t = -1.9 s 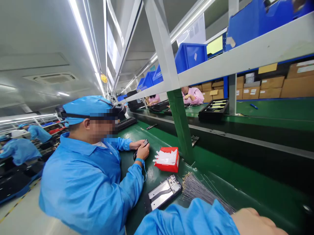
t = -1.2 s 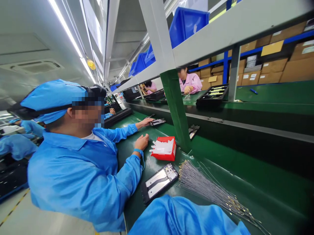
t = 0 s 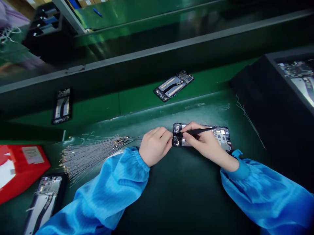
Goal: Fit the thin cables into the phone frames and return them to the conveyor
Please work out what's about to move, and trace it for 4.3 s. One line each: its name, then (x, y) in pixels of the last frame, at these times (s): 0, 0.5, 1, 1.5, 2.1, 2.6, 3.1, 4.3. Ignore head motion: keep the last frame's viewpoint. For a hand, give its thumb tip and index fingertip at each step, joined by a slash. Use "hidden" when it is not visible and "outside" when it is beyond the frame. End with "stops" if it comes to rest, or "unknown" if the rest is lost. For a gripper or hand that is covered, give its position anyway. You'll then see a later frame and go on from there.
black tweezers: (197, 131) (197, 132) (197, 132) (198, 133) (234, 139) (229, 152) (223, 152) (201, 145)
open black phone frame: (202, 138) (202, 138) (202, 138) (202, 137) (201, 136) (170, 138) stops
thin grey cable: (139, 138) hidden hidden hidden hidden (184, 157) (190, 152) (188, 146)
left hand: (171, 137)/(170, 138) (172, 137)/(171, 139) (172, 138)/(170, 139) (172, 138)/(170, 140) (167, 137)/(168, 138) (180, 156)/(178, 157) (185, 152)/(184, 153) (185, 147)/(184, 148)
right hand: (184, 134)/(182, 135) (184, 135)/(182, 136) (185, 135)/(182, 136) (184, 136)/(181, 136) (214, 136)/(214, 138) (208, 149)/(203, 144) (204, 152)/(202, 152) (195, 149)/(189, 141)

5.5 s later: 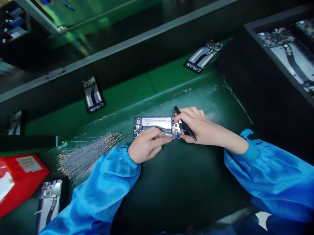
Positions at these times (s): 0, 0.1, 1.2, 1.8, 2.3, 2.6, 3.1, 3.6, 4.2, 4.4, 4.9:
black tweezers: (185, 124) (186, 123) (180, 121) (179, 121) (183, 122) (182, 122) (180, 122) (178, 122) (176, 124) stops
thin grey cable: (173, 138) (173, 139) (172, 139) (170, 139) (171, 139) (171, 139) (170, 138) (169, 139) (169, 139) (167, 139) (166, 139)
left hand: (164, 140)/(173, 139) (164, 141)/(173, 140) (167, 141)/(174, 140) (163, 140)/(171, 140) (162, 140)/(171, 140) (163, 141)/(173, 139) (161, 139)/(171, 139) (162, 140)/(170, 142) (161, 140)/(170, 142) (160, 138)/(168, 139) (161, 136)/(167, 137)
right hand: (184, 134)/(176, 125) (184, 134)/(176, 124) (177, 135)/(173, 122) (176, 135)/(173, 123) (180, 135)/(175, 124) (179, 135)/(174, 123) (178, 135)/(173, 123) (173, 136)/(172, 123) (174, 134)/(171, 124) (172, 136)/(170, 125) (171, 136)/(171, 125)

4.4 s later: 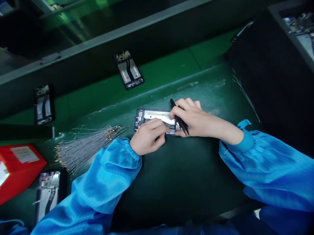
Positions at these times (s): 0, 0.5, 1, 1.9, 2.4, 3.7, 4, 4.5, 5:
black tweezers: (180, 118) (180, 119) (178, 119) (176, 118) (197, 92) (182, 118) stops
open black phone frame: (161, 122) (156, 123) (157, 124) (161, 125) (196, 56) (206, 15) stops
open black phone frame: (129, 70) (129, 70) (129, 70) (142, 60) (135, 55) (191, 122) (182, 118) stops
thin grey cable: (171, 134) (168, 134) (168, 134) hidden hidden (222, 20) stops
left hand: (163, 133)/(171, 134) (164, 131)/(169, 132) (163, 131)/(168, 134) (167, 72)/(156, 58) (137, 70)/(142, 61) (157, 123)/(159, 122) (157, 123)/(158, 125) (160, 125)/(161, 128) (161, 125)/(160, 128)
right hand: (175, 131)/(174, 120) (174, 132)/(174, 120) (175, 130)/(174, 120) (167, 137)/(167, 116) (191, 95)/(187, 89) (175, 119)/(167, 112) (171, 118)/(169, 120) stops

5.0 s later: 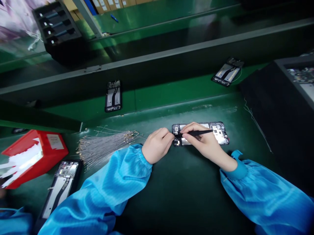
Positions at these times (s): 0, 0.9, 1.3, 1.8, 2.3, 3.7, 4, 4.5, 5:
black tweezers: (196, 133) (197, 133) (196, 138) (193, 142) (224, 142) (225, 149) (223, 160) (205, 141) (202, 143)
open black phone frame: (200, 134) (200, 135) (201, 133) (214, 143) (190, 141) (178, 137) stops
thin grey cable: (175, 137) (175, 137) (175, 137) (181, 147) (187, 157) (189, 149) (190, 150) (189, 143) (191, 149)
right hand: (184, 134)/(183, 135) (184, 135)/(183, 136) (183, 138)/(182, 139) (186, 138)/(188, 138) (215, 139)/(216, 141) (209, 150)/(208, 148) (207, 157)/(205, 156) (201, 143)/(191, 129) (197, 146)/(188, 129)

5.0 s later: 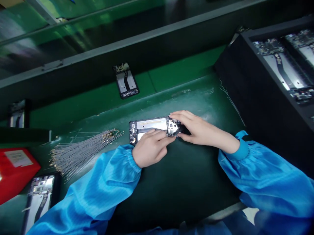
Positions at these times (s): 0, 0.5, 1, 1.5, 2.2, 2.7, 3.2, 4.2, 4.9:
black tweezers: (184, 129) (184, 128) (182, 129) (181, 128) (178, 127) (177, 127) (174, 125) (167, 132) (167, 135)
open black phone frame: (155, 130) (153, 128) (153, 130) (154, 129) (152, 128) (148, 131) (143, 131) (137, 134) (137, 135)
thin grey cable: (174, 136) (174, 137) (174, 138) (171, 138) (170, 138) (166, 139) (166, 140) hidden hidden
left hand: (165, 143)/(175, 138) (165, 145)/(176, 139) (168, 145)/(177, 140) (159, 142)/(169, 140) (158, 143)/(170, 140) (158, 141)/(167, 140) (159, 142)/(167, 143) (158, 136)/(162, 137) (157, 142)/(158, 147)
right hand: (180, 133)/(168, 118) (180, 133)/(168, 114) (179, 133)/(165, 115) (177, 135)/(165, 115) (176, 134)/(163, 114) (174, 134)/(164, 114) (171, 134)/(162, 113) (170, 132)/(165, 124) (173, 135)/(164, 126)

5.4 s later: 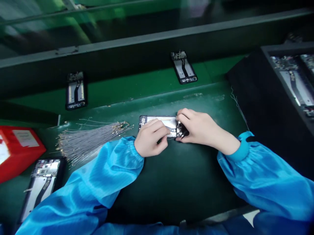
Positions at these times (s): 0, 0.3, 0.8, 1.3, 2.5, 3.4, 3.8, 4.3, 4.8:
black tweezers: (184, 131) (181, 133) (176, 136) (171, 140) (175, 122) (220, 124) (208, 135) (213, 143) (213, 143)
open black phone frame: (163, 127) (180, 75) stops
open black phone frame: (184, 67) (189, 61) (195, 80) (186, 126) (178, 123) (183, 124) (173, 126) (176, 125) (176, 125)
thin grey cable: hidden hidden (133, 124) (159, 126) (159, 129) (159, 133) (179, 148) (185, 142) (185, 142)
left hand: (165, 136)/(169, 137) (162, 132)/(164, 132) (128, 123)/(128, 126) (157, 126)/(162, 125) (157, 129)/(156, 132) (156, 134)/(158, 136) (173, 144)/(169, 146) (179, 141)/(180, 142) (179, 142)/(180, 142)
right hand: (178, 133)/(178, 120) (171, 86)/(176, 76) (188, 96)/(197, 91) (166, 137)/(168, 134) (168, 127)/(166, 123) (205, 126)/(207, 122) (199, 137)/(199, 133) (199, 146)/(200, 141) (199, 147)/(200, 141)

